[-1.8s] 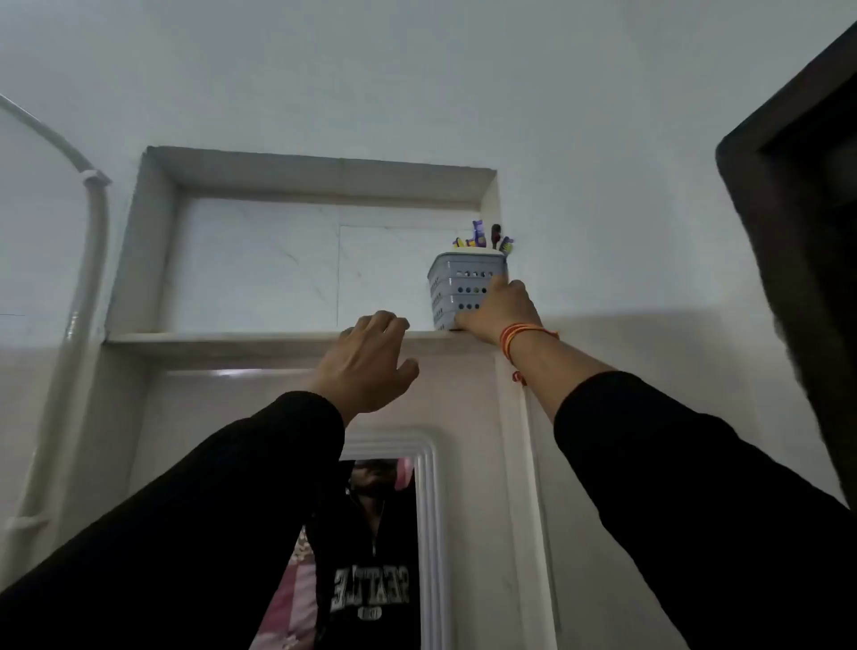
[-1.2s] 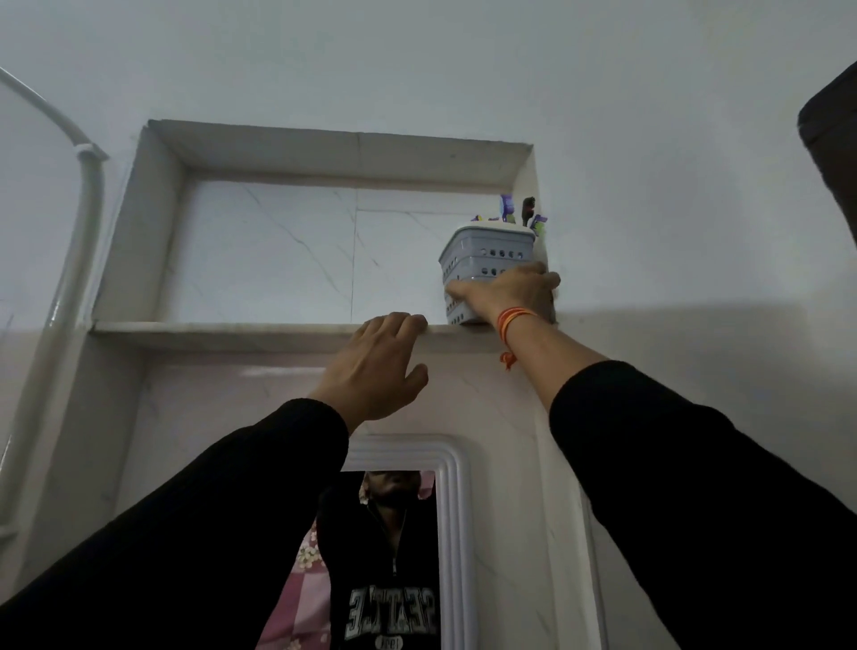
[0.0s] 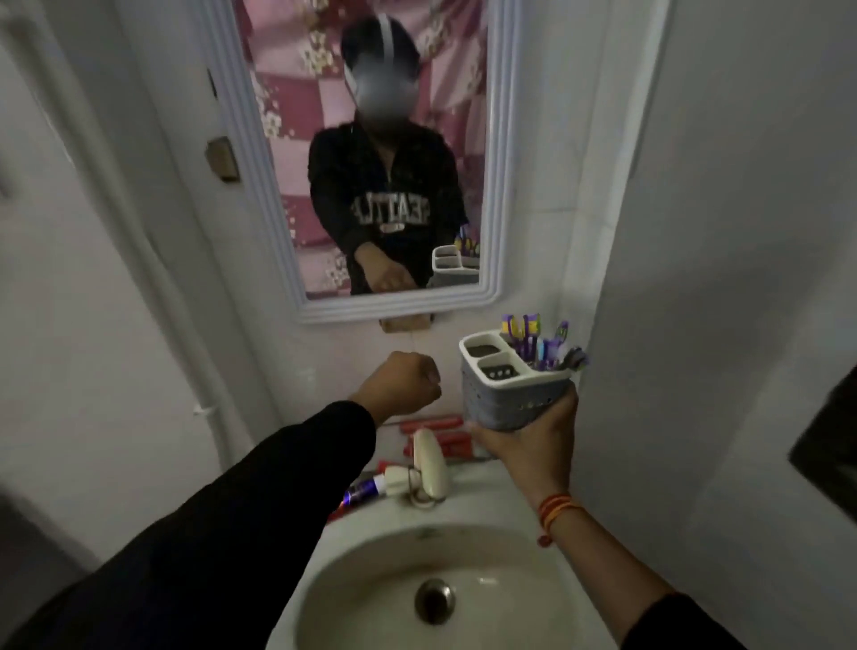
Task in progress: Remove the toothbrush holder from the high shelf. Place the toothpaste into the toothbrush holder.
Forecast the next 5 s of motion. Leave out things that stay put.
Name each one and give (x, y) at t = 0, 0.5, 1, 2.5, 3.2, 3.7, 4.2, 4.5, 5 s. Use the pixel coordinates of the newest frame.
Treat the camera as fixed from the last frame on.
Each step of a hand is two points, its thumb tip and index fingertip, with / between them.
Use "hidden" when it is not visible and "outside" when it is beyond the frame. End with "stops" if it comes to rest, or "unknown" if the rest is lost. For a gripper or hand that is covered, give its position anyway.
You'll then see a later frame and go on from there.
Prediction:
gray toothbrush holder with brushes: (516, 382) (501, 464) (496, 467) (493, 472) (494, 468) stops
small red toothpaste tube: (454, 452) (454, 452) (448, 445) (488, 469) stops
small red toothpaste tube: (453, 438) (453, 438) hidden hidden (453, 430) (486, 387) (508, 431) hidden hidden
slim red toothpaste tube: (431, 423) (431, 423) (431, 423) (431, 423) (431, 423) (431, 423) (431, 423) (431, 423) (448, 425)
left hand: (433, 390)/(435, 384) (436, 440)/(440, 434) (439, 454)/(440, 443) (508, 415)/(511, 415) (441, 440)/(439, 428) (483, 379)/(482, 371) (514, 414)/(511, 414) (449, 414)/(446, 413) (437, 424)/(435, 420)
right hand: (465, 427)/(553, 375) (464, 511)/(529, 466) (477, 514)/(515, 458) (487, 491)/(509, 481) (490, 503)/(512, 475) (494, 501)/(507, 474) (514, 460)/(504, 460) (496, 483)/(508, 465) (486, 495)/(511, 461)

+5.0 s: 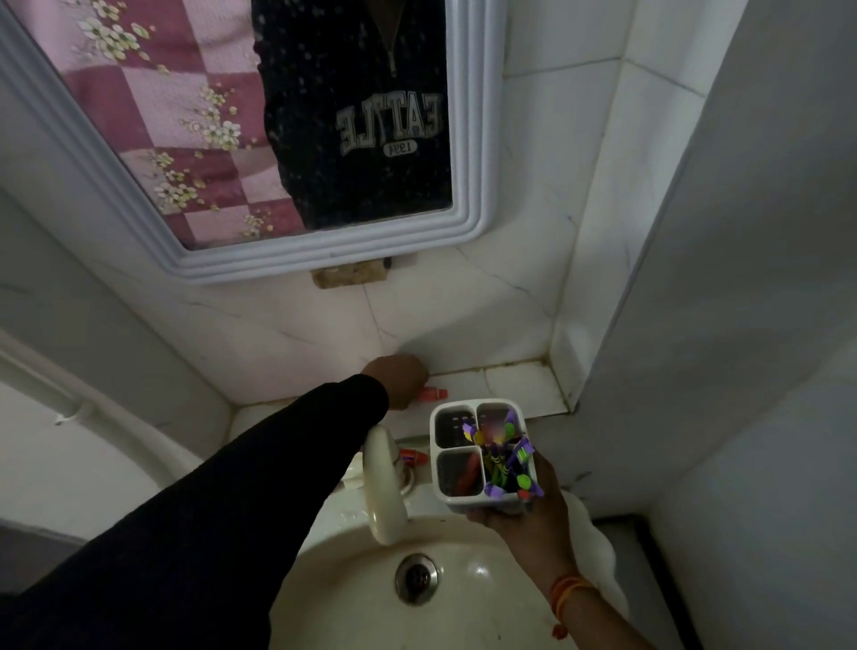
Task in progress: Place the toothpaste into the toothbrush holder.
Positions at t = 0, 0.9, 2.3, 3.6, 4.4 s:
slim red toothpaste tube: (426, 394) (452, 429) stops
red toothpaste tube: (407, 457) (407, 457) (452, 393) (458, 462) (458, 462)
purple and red toothpaste tube: (306, 504) (306, 504) (306, 504) (318, 483) (360, 428)
left hand: (413, 392)/(411, 384) (460, 399)/(449, 404) (446, 349)/(448, 342) (314, 499)/(309, 478) (355, 423)/(367, 382)
right hand: (465, 507)/(502, 448) (471, 503)/(494, 461) (469, 512)/(499, 467) (466, 518)/(499, 462) (476, 520)/(501, 470)

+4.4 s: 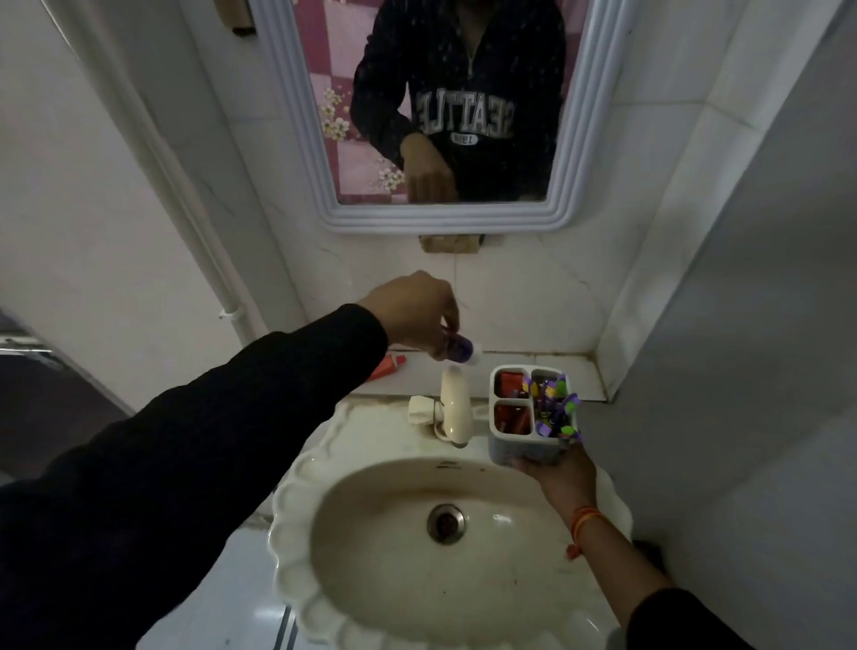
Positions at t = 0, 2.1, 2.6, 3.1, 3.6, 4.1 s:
purple and red toothpaste tube: (455, 347) (506, 422) stops
wide red toothpaste tube: (384, 366) (386, 363) (464, 326) (515, 397) stops
left hand: (445, 349)/(456, 324) (385, 368)/(373, 353) (458, 326)/(451, 312) (526, 368)/(522, 361) (526, 399)/(516, 388) (506, 377)/(504, 376)
right hand: (514, 468)/(540, 434) (508, 460)/(529, 464) (507, 460)/(530, 452) (505, 467)/(536, 441) (503, 458)/(533, 432) (508, 460)/(552, 426)

